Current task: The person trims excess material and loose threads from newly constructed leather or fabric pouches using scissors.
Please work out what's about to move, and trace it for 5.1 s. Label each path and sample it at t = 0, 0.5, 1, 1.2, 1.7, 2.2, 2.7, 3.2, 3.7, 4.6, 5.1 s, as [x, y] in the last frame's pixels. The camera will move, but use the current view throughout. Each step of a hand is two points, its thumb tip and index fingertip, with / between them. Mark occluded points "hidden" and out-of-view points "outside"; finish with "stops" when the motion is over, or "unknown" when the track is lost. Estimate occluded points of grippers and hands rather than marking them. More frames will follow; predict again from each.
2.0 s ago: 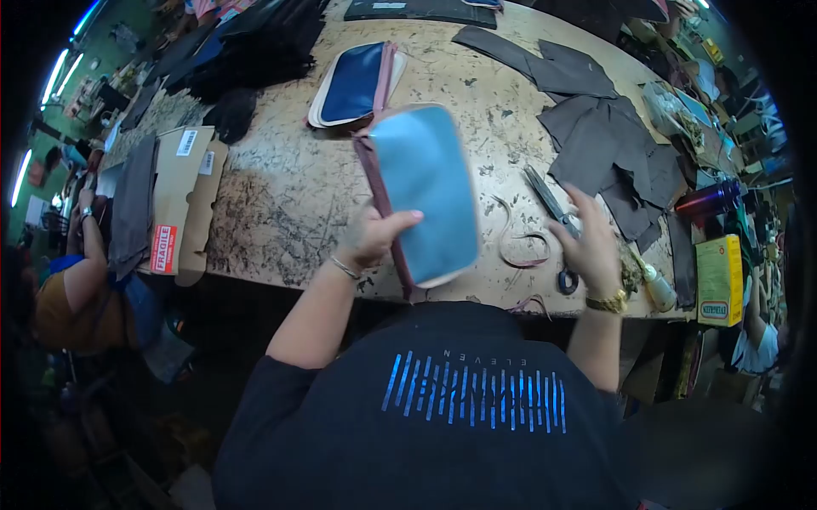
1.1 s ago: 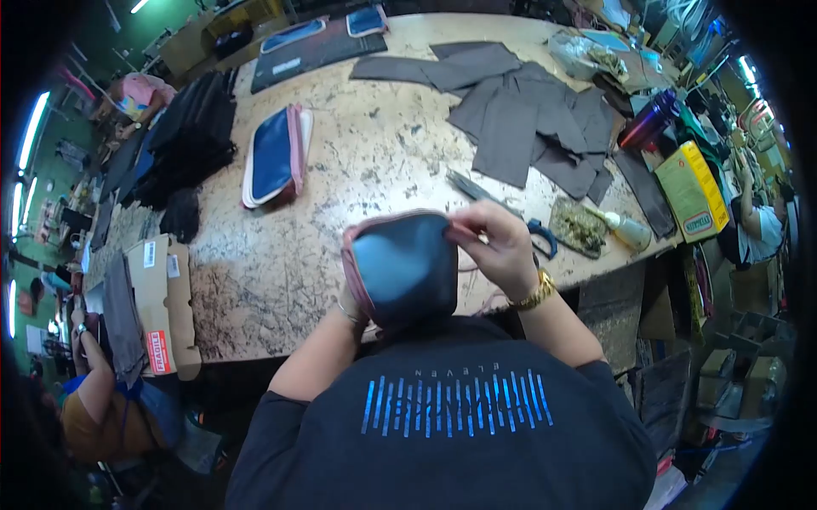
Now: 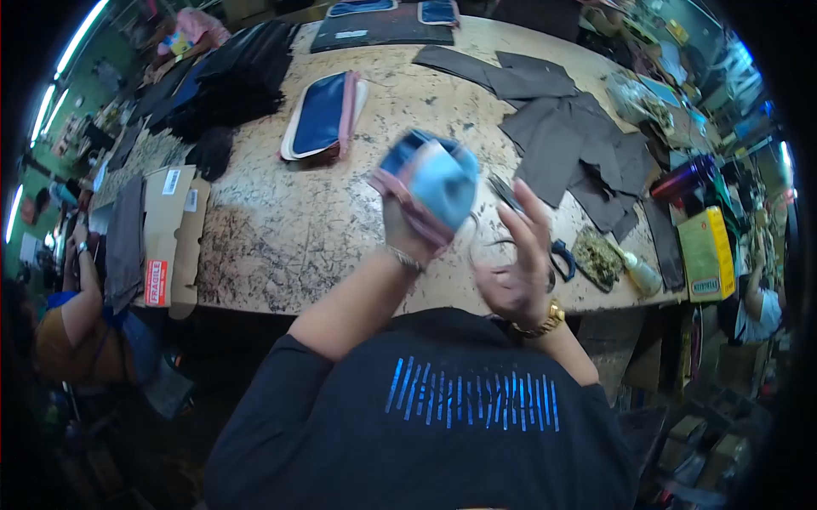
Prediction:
pink woven pouch with blue lining: [428, 182] [493, 207] [473, 233] [477, 232] [465, 255] [468, 201] [454, 240] [428, 303] [474, 237] [483, 277] [460, 270]
left hand: [418, 164]/[444, 149] [475, 234]/[481, 219] [473, 191]/[477, 167] [450, 213]/[465, 173] [440, 201]/[456, 193] [467, 230]/[464, 172] [443, 256]/[447, 210] [430, 269]/[418, 279] [456, 280]/[442, 216] [455, 271]/[471, 238] [443, 237]/[447, 235]
right hand: [482, 258]/[495, 210] [542, 186]/[539, 175] [477, 253]/[468, 224] [488, 247]/[475, 225] [487, 290]/[467, 271] [482, 229]/[480, 199] [471, 271]/[470, 233] [444, 304]/[435, 304] [499, 251]/[486, 243] [507, 266]/[488, 252] [518, 288]/[499, 244]

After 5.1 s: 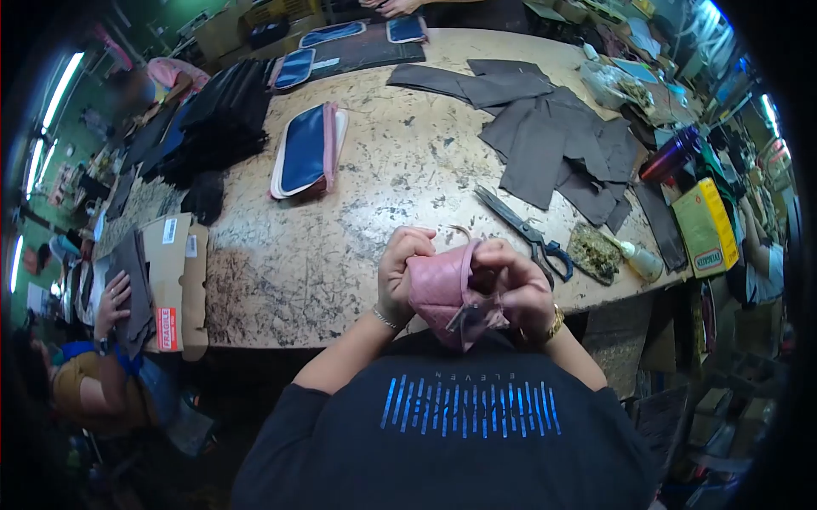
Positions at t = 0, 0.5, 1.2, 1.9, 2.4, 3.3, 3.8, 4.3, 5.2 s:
pink woven pouch with blue lining: [449, 291] [461, 279] [505, 287] [469, 329] [477, 310] [471, 313] [490, 262] [479, 295] [416, 253]
left hand: [430, 261]/[434, 258] [439, 268]/[434, 244] [479, 316]/[476, 269] [524, 275]/[488, 287] [518, 246]/[487, 264] [515, 266]/[496, 285] [477, 204]/[493, 210] [455, 174]/[490, 182] [336, 221]/[370, 207]
right hand: [507, 301]/[483, 261] [462, 271]/[459, 250] [446, 293]/[437, 278] [439, 337]/[421, 315] [447, 319]/[433, 297] [442, 326]/[427, 306] [457, 289]/[445, 268] [454, 288]/[442, 264] [492, 286]/[482, 258]

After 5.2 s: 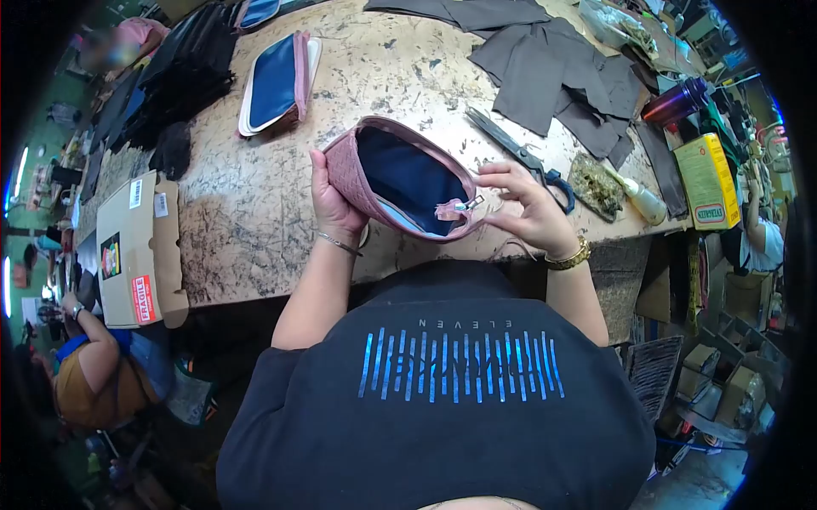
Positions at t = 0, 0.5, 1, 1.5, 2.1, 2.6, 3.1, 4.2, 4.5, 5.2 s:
blue pouch with pink zipper: [276, 82] [276, 82] [276, 82] [272, 77] [337, 175] [373, 183] [357, 154] [357, 118] [370, 119] [371, 130]
large scissors with blue handles: [523, 157] [523, 157] [523, 157] [523, 157] [523, 157] [528, 160] [526, 156] [479, 164] [478, 165] [483, 170]
left hand: [308, 149]/[348, 131] [286, 140]/[318, 123] [215, 133]/[210, 112] [284, 105]/[280, 96] [304, 239]/[320, 234] [341, 170]/[319, 161] [341, 166]/[353, 151] [381, 149]/[376, 122] [386, 147]/[384, 124] [419, 161]/[414, 129]
right hand: [492, 215]/[480, 182] [491, 203]/[489, 168] [495, 204]/[490, 189] [472, 238]/[468, 223] [473, 229]/[471, 220] [547, 201]/[555, 192] [532, 187]/[541, 189] [480, 250]/[477, 208] [475, 244]/[474, 222] [475, 243]/[483, 232]

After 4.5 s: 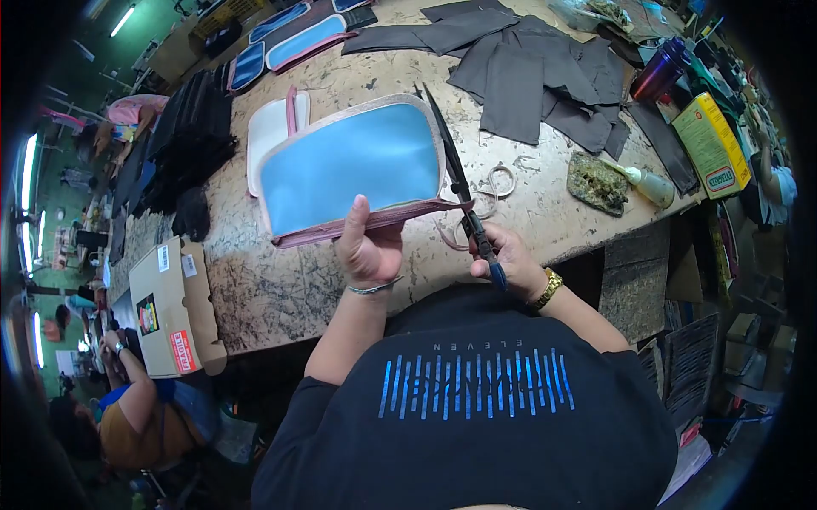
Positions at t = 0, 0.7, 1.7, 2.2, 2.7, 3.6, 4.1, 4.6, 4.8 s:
blue pouch with pink zipper: [354, 172] [355, 185] [359, 175] [353, 167] [368, 167] [390, 177] [405, 191] [413, 198] [414, 199]
large scissors with blue handles: [463, 194] [471, 197] [479, 204] [482, 217] [486, 225] [490, 231] [493, 246] stops
left hand: [368, 198]/[365, 175] [400, 206]/[391, 175] [384, 216]/[386, 190] [366, 214]/[367, 181] [373, 217]/[378, 175] [389, 205]/[385, 173] [406, 219]/[407, 191] [416, 229]/[417, 200] [419, 232]/[421, 201]
right hand: [469, 272]/[470, 249] [472, 270]/[482, 256] [485, 277]/[495, 266] [500, 288]/[510, 273] [501, 294]/[515, 282] [494, 294]/[510, 281] [490, 293]/[503, 282] [485, 285]/[491, 268] [484, 285]/[492, 271]

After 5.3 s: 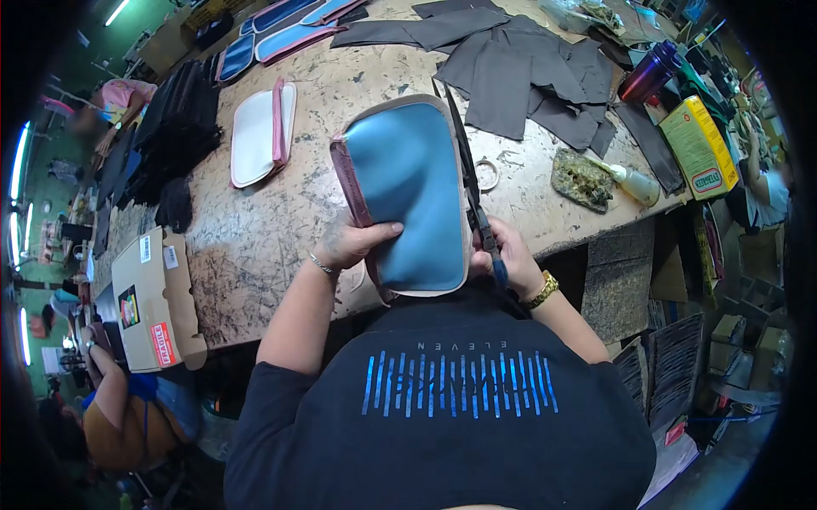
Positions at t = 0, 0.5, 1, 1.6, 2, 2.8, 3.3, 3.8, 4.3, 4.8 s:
blue pouch with pink zipper: [403, 196] [396, 195] [387, 200] [363, 198] [354, 197] [341, 210] [83, 269] [107, 273] stops
white pouch with pink zipper: [258, 135] [258, 135] [258, 135] [258, 135] [258, 135] [258, 135] [258, 135] [256, 123] [315, 246] [341, 233]
left hand: [399, 224]/[402, 195] [380, 226]/[389, 196] [357, 227]/[372, 191] [324, 218]/[338, 195] [312, 220]/[335, 194] [317, 232]/[327, 200] [115, 200]/[123, 193] [252, 129]/[252, 130] [260, 255]/[238, 244] [310, 235]/[304, 227]
right hand: [467, 256]/[481, 249] [469, 251]/[483, 245] [486, 262]/[499, 249] [486, 271]/[501, 256] [485, 274]/[505, 261] [491, 224]/[501, 235] [495, 212]/[505, 228] [492, 216]/[504, 227] [491, 218]/[502, 228] [482, 233]/[494, 239]

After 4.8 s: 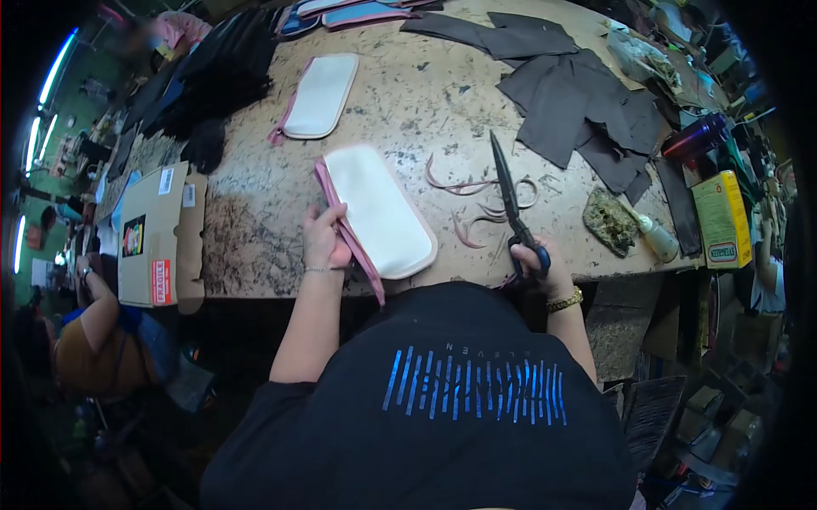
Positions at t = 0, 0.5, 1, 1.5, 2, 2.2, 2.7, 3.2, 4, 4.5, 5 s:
white pouch with pink zipper: [375, 213] [448, 219] [367, 111] [377, 132] [394, 140] [402, 140] [401, 151] [406, 151] [409, 117] [415, 109] [440, 125]
large scissors with blue handles: [512, 208] [504, 211] [512, 203] [503, 205] [503, 196] [505, 196] [517, 203] [517, 210] [522, 217] [517, 226] [515, 233]
left hand: [344, 207]/[339, 197] [432, 212]/[443, 207] [388, 145]/[399, 117] [413, 163]/[419, 139] [444, 174]/[448, 148] [448, 178]/[453, 151] [454, 196]/[463, 168] [447, 206]/[456, 173] [418, 189]/[428, 171] [405, 181]/[426, 147] [433, 168]/[440, 137]
right hand: [513, 247]/[522, 256] [508, 256]/[516, 261] [514, 289]/[507, 259] [499, 288]/[507, 253] [497, 285]/[507, 258] [490, 282]/[504, 261] [493, 277]/[504, 263] [498, 284]/[505, 267] [506, 293]/[521, 282] [509, 299]/[522, 289] [517, 311]/[520, 295]

